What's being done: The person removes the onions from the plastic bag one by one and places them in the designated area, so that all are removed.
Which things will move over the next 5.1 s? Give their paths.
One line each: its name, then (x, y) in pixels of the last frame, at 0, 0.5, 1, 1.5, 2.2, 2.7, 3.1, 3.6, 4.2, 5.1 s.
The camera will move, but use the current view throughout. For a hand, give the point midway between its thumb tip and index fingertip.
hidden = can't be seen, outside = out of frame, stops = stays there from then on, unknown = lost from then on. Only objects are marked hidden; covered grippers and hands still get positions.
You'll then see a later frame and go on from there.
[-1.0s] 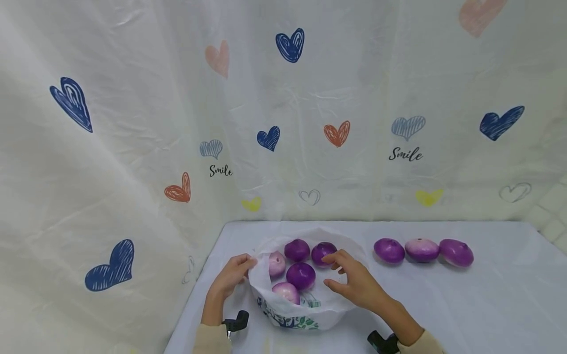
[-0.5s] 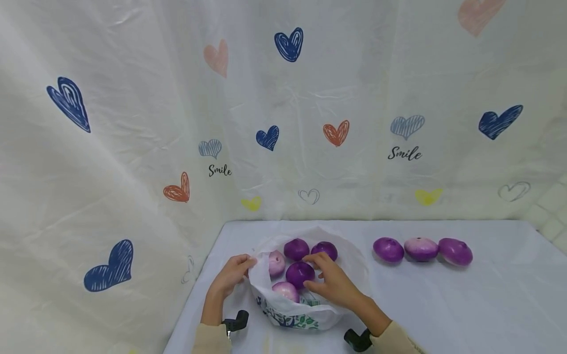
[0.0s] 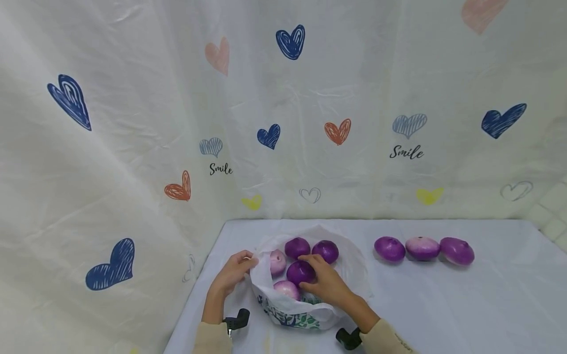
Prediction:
dark purple onion: (300, 273) (300, 274) (301, 273) (307, 261) (317, 253) (330, 257) (348, 258) (367, 259) (382, 253) (396, 254)
right hand: (307, 273) (306, 275) (307, 273) (314, 263) (324, 255) (338, 258) (355, 260) (377, 262) (391, 256) (404, 255)

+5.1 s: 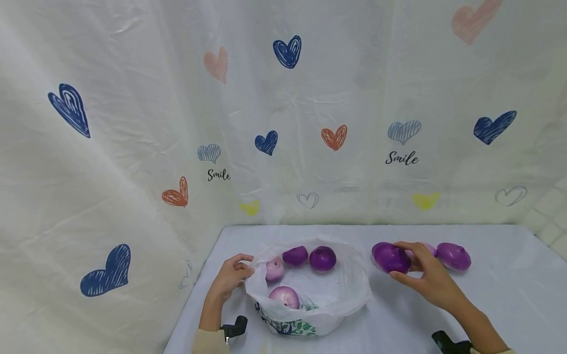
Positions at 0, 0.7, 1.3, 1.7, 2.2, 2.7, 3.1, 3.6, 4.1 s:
dark purple onion: (392, 259) (395, 265) (394, 270) (394, 275) (395, 278) stops
right hand: (401, 260) (405, 266) (404, 272) (404, 276) stops

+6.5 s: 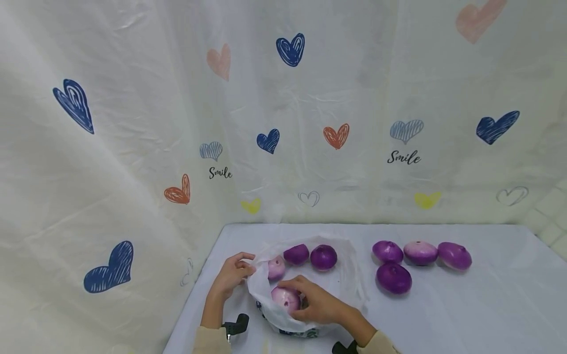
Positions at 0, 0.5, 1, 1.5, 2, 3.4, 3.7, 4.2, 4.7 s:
pale pink onion: (285, 299) (285, 299) (286, 298) (288, 296) (294, 285) (337, 262) (357, 264) (385, 258) (405, 253)
right hand: (291, 302) (292, 301) (293, 301) (294, 297) (301, 285) (346, 263) (365, 265) (395, 258) (415, 252)

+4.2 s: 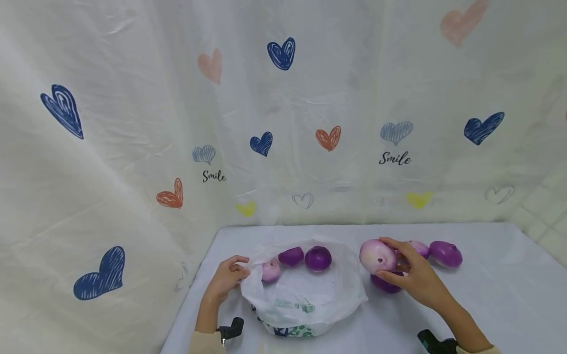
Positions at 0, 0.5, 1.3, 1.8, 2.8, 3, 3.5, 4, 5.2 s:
pale pink onion: (378, 258) (397, 253) (415, 256) (424, 263) (424, 277) stops
right hand: (388, 258) (407, 251) (425, 255) (434, 262) (434, 274) stops

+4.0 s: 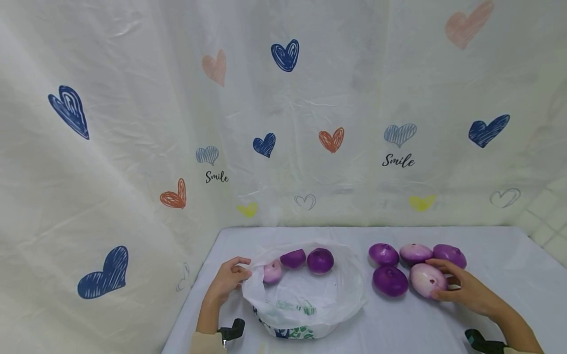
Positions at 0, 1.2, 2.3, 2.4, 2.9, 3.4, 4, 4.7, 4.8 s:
right hand: (438, 278) (441, 278) (389, 270) (377, 275) (338, 276) (326, 266) (322, 261) (322, 265) (322, 266)

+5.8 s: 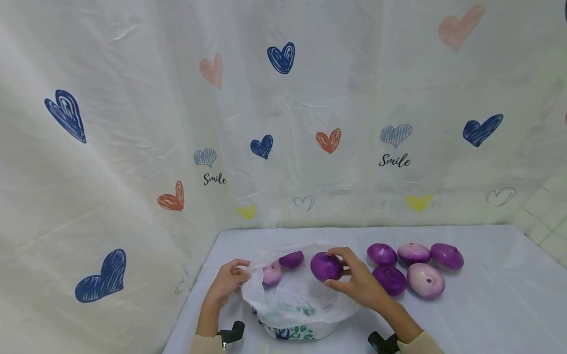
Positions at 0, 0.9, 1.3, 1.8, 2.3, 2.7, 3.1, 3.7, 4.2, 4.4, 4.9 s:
dark purple onion: (326, 266) (358, 267) (370, 267) (377, 267) (389, 263) (403, 258) (424, 254) (443, 256) (457, 262) (459, 266) (461, 271)
right hand: (334, 268) (369, 269) (381, 269) (387, 269) (400, 265) (416, 259) (437, 254) (454, 255) (465, 259) (467, 261) (472, 266)

